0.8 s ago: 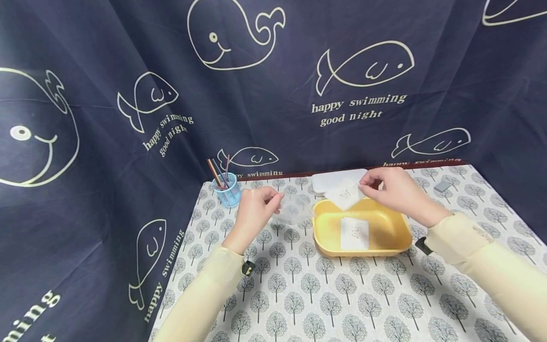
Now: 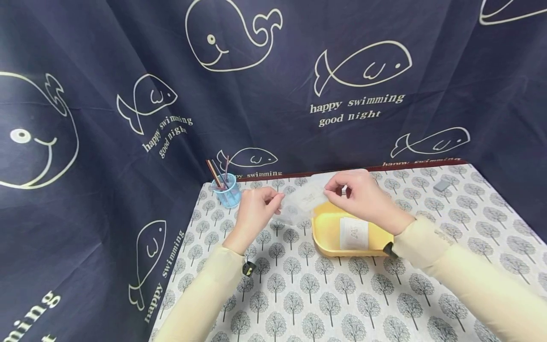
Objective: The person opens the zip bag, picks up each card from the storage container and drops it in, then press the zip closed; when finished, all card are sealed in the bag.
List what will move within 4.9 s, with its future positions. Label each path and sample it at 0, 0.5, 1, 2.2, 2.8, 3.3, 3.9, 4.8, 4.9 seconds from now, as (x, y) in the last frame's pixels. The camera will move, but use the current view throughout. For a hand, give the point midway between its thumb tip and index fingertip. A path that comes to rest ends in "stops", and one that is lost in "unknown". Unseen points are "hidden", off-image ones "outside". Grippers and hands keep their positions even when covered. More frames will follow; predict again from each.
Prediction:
small white paper card: (306, 199) (299, 206) (297, 208) (291, 209) (290, 209) hidden hidden hidden hidden
right hand: (333, 194) (319, 205) (312, 209) (302, 215) (302, 214) (311, 209) (333, 198) (359, 226) (360, 234)

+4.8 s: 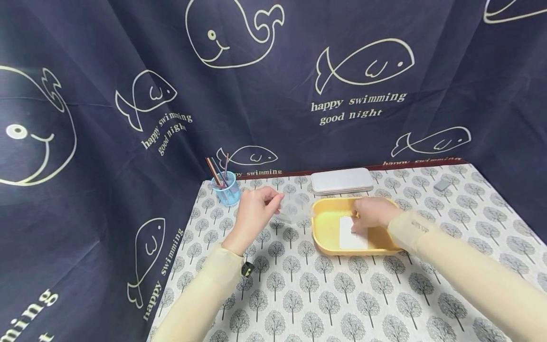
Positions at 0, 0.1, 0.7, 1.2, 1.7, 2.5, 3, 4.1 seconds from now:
small white paper card: (351, 234) (351, 234) (351, 234) (352, 233) (356, 231) (358, 226) (357, 206) (317, 204)
right hand: (360, 226) (361, 233) (361, 236) (359, 229) (364, 218) (367, 214) (369, 199) (337, 200)

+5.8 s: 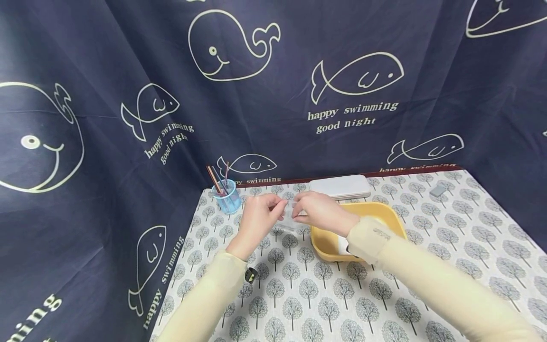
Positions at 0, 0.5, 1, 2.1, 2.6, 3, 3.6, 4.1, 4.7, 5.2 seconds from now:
small white paper card: (343, 245) (343, 245) (343, 245) (343, 245) (343, 245) (343, 245) (343, 236) (349, 234) (351, 233) (346, 222)
right hand: (299, 220) (296, 219) (297, 220) (344, 209) (358, 230) (359, 242) (362, 242) (360, 227) (363, 223) (360, 213)

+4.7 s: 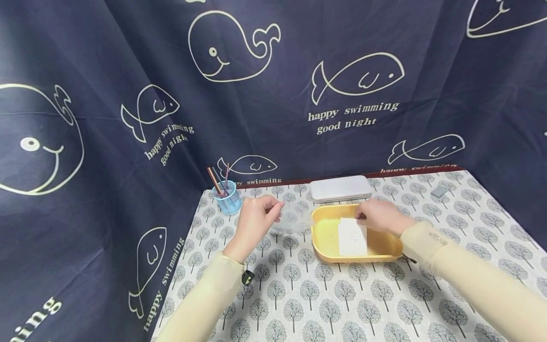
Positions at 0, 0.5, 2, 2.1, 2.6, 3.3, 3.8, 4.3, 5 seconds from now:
small white paper card: (353, 235) (348, 224) (300, 211) (299, 212) (296, 218) (290, 217) hidden hidden hidden
right hand: (364, 224) (361, 214) (323, 210) (321, 212) (313, 216) (301, 217) (298, 219) (297, 219) (314, 212)

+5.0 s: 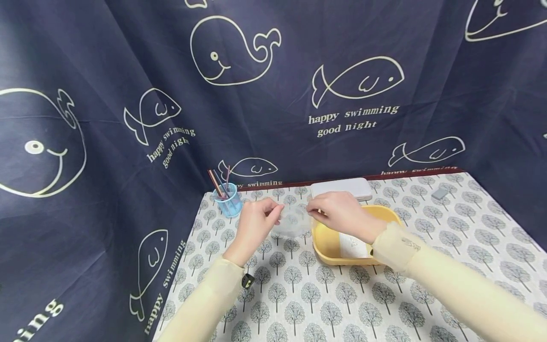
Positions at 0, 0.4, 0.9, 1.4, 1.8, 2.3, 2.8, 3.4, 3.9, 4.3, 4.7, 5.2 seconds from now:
small white paper card: (353, 245) (353, 245) (353, 245) (353, 245) (348, 241) (351, 238) (359, 238) (349, 217) (331, 192) (312, 208) (309, 214) (302, 220)
right hand: (315, 215) (340, 216) (357, 229) (362, 245) (363, 244) (361, 231) (366, 225) (365, 209) (354, 192) (338, 209) (331, 212) (319, 217)

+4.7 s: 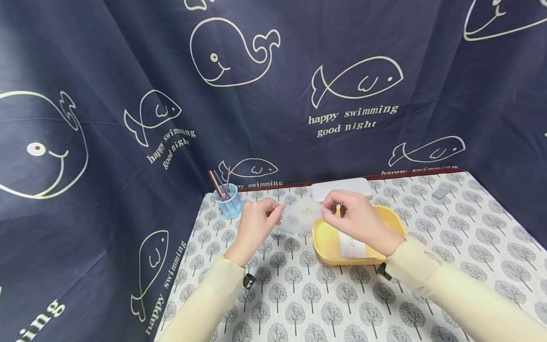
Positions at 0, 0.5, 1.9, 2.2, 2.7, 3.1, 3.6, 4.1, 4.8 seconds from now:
small white paper card: (304, 212) (298, 218) (290, 220) hidden hidden hidden hidden hidden hidden
right hand: (331, 212) (318, 216) (301, 223) (300, 225) (300, 225) (301, 225) (305, 219) (330, 210) (355, 228)

